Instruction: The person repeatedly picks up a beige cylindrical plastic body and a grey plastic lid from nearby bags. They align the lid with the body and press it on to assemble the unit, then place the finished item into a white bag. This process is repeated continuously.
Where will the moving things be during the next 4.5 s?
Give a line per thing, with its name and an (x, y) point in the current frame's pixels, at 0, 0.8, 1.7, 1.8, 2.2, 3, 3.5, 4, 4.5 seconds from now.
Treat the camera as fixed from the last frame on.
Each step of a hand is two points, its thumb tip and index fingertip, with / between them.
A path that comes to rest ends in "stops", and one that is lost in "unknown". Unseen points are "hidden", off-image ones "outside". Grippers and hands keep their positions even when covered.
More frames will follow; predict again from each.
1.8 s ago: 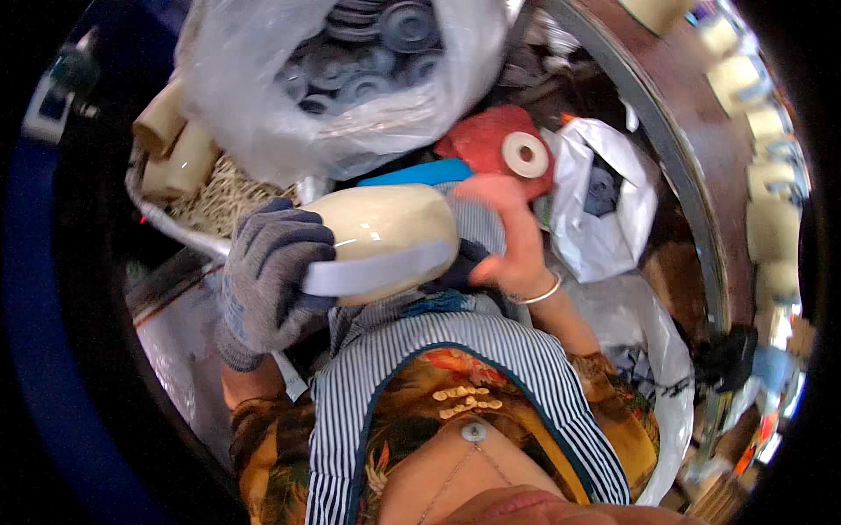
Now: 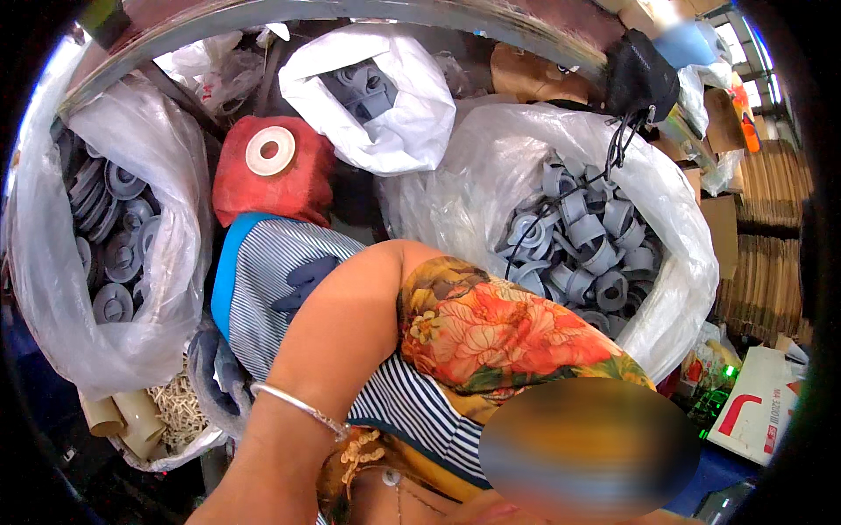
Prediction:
beige plastic jug body: hidden hidden (241, 453) (241, 453) (255, 431) (247, 360) (257, 344) (258, 361) (269, 350)
grey jug top with spout and handle: hidden hidden (247, 220) (257, 245) (274, 234) (238, 304) stops
beige plastic sprue: hidden hidden hidden hidden hidden (217, 377) (189, 405) (169, 425) hidden
left hand: (259, 360)/(234, 333) (214, 387)/(194, 368) (235, 430)/(227, 432) (256, 451)/(252, 461) (263, 443)/(273, 444) (240, 430)/(208, 432) (277, 379)/(256, 376) (154, 437)/(152, 417) (193, 382)/(190, 353)

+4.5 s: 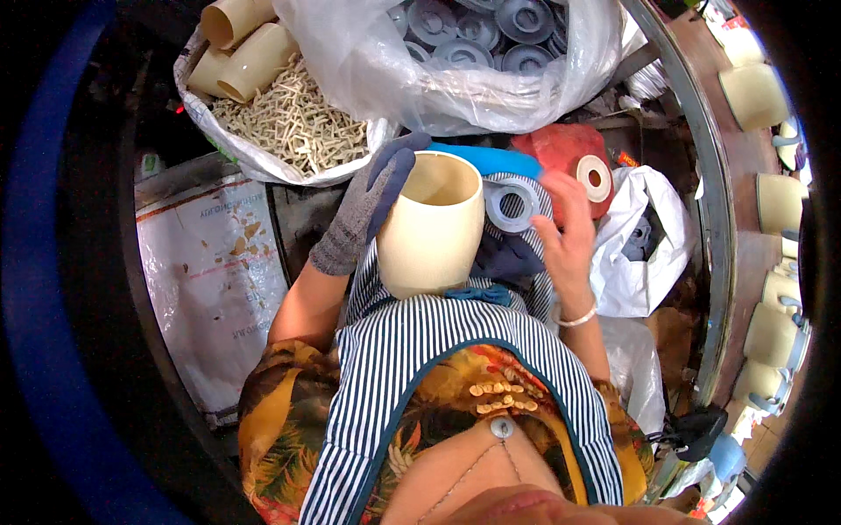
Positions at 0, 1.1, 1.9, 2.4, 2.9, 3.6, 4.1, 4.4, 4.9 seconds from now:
beige plastic jug body: (430, 226) (451, 228) (445, 237) (528, 186) (590, 183) (488, 173) (405, 172) (412, 176) (429, 174)
grey jug top with spout and handle: (511, 205) (498, 144) (472, 157) (560, 84) (630, 149) (642, 148) (330, 190) (336, 193) (351, 193)
round grey base lid: hidden hidden hidden hidden hidden hidden hidden (488, 42) (540, 212)
cream ring-shaped tapping tool: (593, 177) (593, 177) (593, 177) (613, 203) hidden (610, 210) (605, 204) (602, 200) (596, 193)
left hand: (404, 155)/(419, 141) (456, 127)/(482, 142) (467, 172)/(464, 146) (552, 122)/(534, 65) (618, 178)/(629, 121) (633, 162)/(630, 136) (341, 196)/(322, 160) (328, 184)/(316, 167) (340, 174)/(346, 161)
right hand: (524, 219)/(547, 182) (542, 139)/(537, 166) (519, 171)/(522, 158) (623, 188)/(628, 191) unknown

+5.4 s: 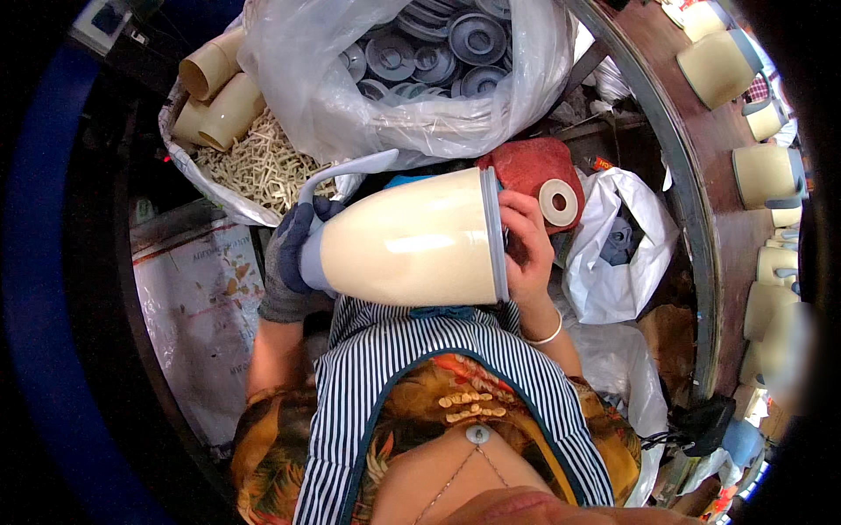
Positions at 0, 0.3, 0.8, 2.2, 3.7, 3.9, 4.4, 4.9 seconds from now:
beige plastic jug body: (407, 241) (421, 240) (446, 234) (571, 279) hidden hidden hidden hidden
grey jug top with spout and handle: (313, 256) (316, 247) (339, 238) (561, 198) hidden hidden hidden hidden
round grey base lid: (495, 236) (518, 241) (530, 235) hidden hidden hidden hidden hidden
left hand: (306, 215)/(325, 202) (322, 218)/(325, 195) (320, 217)/(320, 185) (534, 237)/(551, 145) (419, 208)/(421, 195) (424, 206)/(430, 196) (412, 219)/(412, 202) (412, 216)/(416, 205)
right hand: (490, 254)/(492, 209) (499, 255)/(504, 215) (512, 210)/(507, 190) (609, 273)/(608, 251) (632, 209)/(629, 195) (556, 358)/(553, 365) (516, 392)/(520, 396) (565, 394)/(565, 385)

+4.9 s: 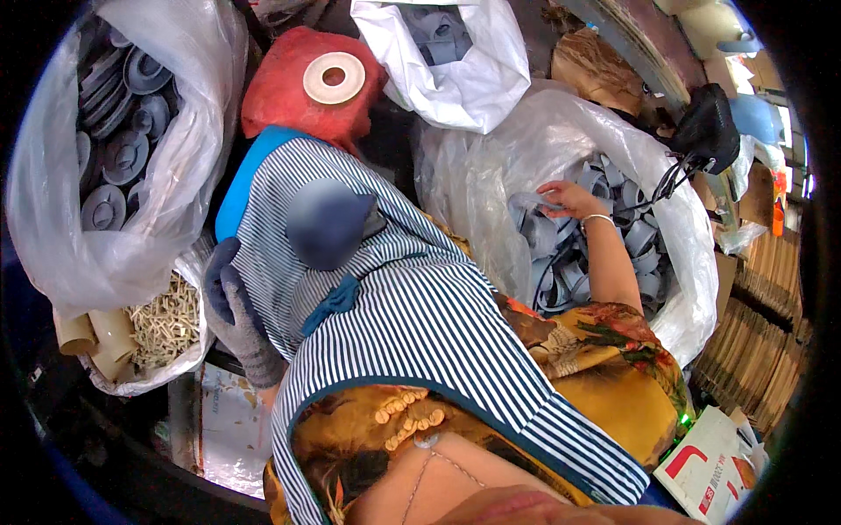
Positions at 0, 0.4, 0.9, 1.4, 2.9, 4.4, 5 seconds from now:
beige plastic jug body: hidden hidden hidden hidden (386, 411) (226, 271) (239, 283)
grey jug top with spout and handle: (532, 206) (536, 183) (207, 289) (249, 97) (253, 132) (232, 113) (232, 113)
left hand: (225, 271)/(224, 251) (212, 295)/(209, 276) (209, 270)/(214, 228) (189, 306)/(193, 266) (342, 396)/(322, 411) (261, 313)/(223, 286) (166, 298)/(176, 288)
right hand: (547, 199)/(540, 190) (540, 175)/(549, 166) (344, 198)/(333, 171) (327, 87)/(336, 74) (272, 90)/(270, 77) (277, 288)/(194, 229) (283, 299)/(206, 235)

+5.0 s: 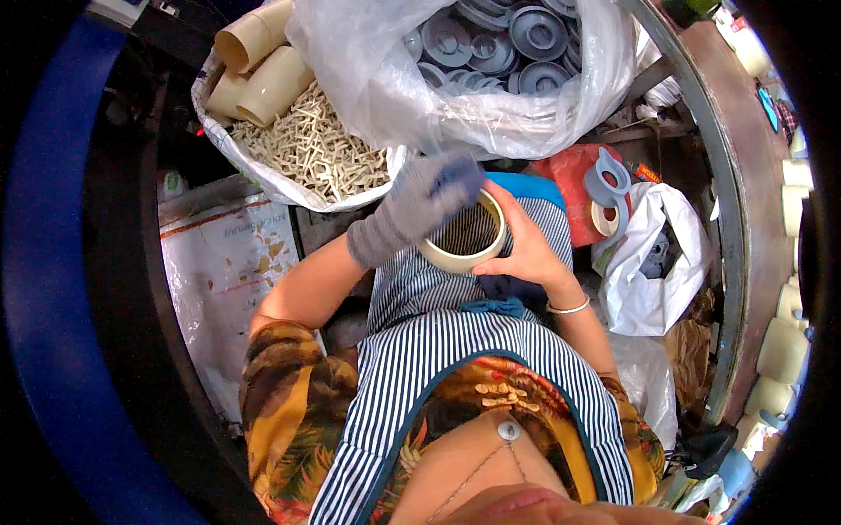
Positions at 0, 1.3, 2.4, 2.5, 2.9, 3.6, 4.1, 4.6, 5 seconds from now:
cream ring-shaped tapping tool: (605, 217) (605, 217) (605, 217) (605, 217) (605, 217) (605, 217) (615, 218) hidden (696, 206)
beige plastic jug body: (464, 232) (459, 250) (473, 251) (473, 251) (473, 252) (478, 270) (564, 196) (605, 195) (603, 180)
grey jug top with spout and handle: (607, 180) (607, 178) (495, 167) (495, 167) (494, 169) (496, 196) (583, 98) (641, 158) (641, 161)
left hand: (468, 184)/(464, 184) (430, 187)/(466, 181) (458, 153)/(492, 163) (459, 153)/(493, 164) (452, 144)/(491, 153) (487, 206)/(484, 174) (553, 127)/(536, 62) (620, 195)/(630, 128) (648, 138)/(644, 100)
right hand: (476, 279)/(485, 183) (619, 207)/(631, 206) (540, 158)/(540, 179) (539, 158)/(539, 179) (535, 164)/(534, 181) (540, 194)/(541, 187) (612, 211)/(621, 209) unknown

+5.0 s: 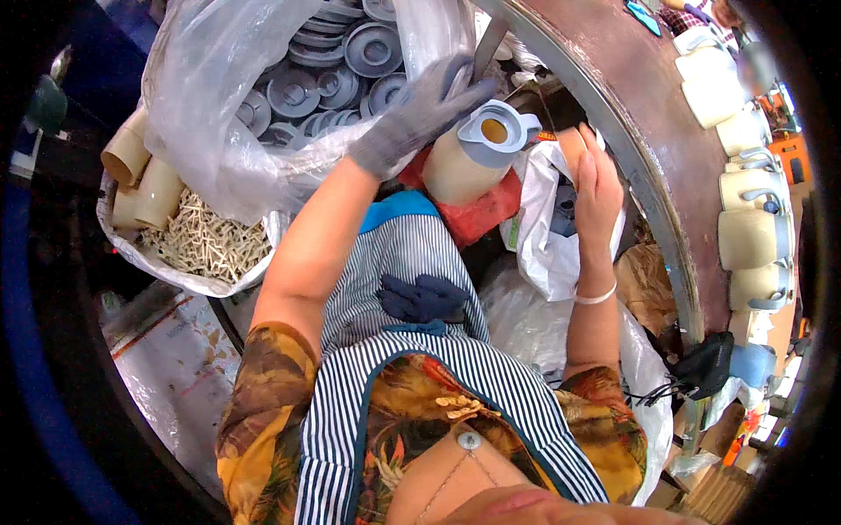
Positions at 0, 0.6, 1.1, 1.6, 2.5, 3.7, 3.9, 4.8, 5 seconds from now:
cream ring-shaped tapping tool: (574, 151) (479, 182) stops
beige plastic jug body: (459, 171) (330, 254) (317, 273) (322, 265) (327, 285) (343, 312) (340, 325) (710, 206) (728, 174)
grey jug top with spout and handle: (494, 134) (239, 277) (252, 307) (258, 302) (253, 326) (260, 323) (273, 320) (760, 259) (761, 200)
round grey base lid: hidden hidden (373, 52) (430, 237) (389, 255) (421, 314) (410, 336) hidden hidden
left hand: (490, 108)/(479, 71) (231, 271)/(220, 243) (242, 294)/(238, 285) (254, 297)/(245, 273) (281, 314)/(252, 284) (251, 269)/(276, 273) (272, 274)/(292, 267) (421, 248)/(411, 204) (425, 314)/(423, 287)
right hand: (584, 154)/(587, 133) (459, 131)/(459, 118) (372, 45)/(365, 36) (436, 277)/(438, 250) (403, 276)/(385, 227) (414, 340)/(400, 324) (411, 349)/(399, 346) (768, 272)/(748, 266) (765, 195)/(754, 192)

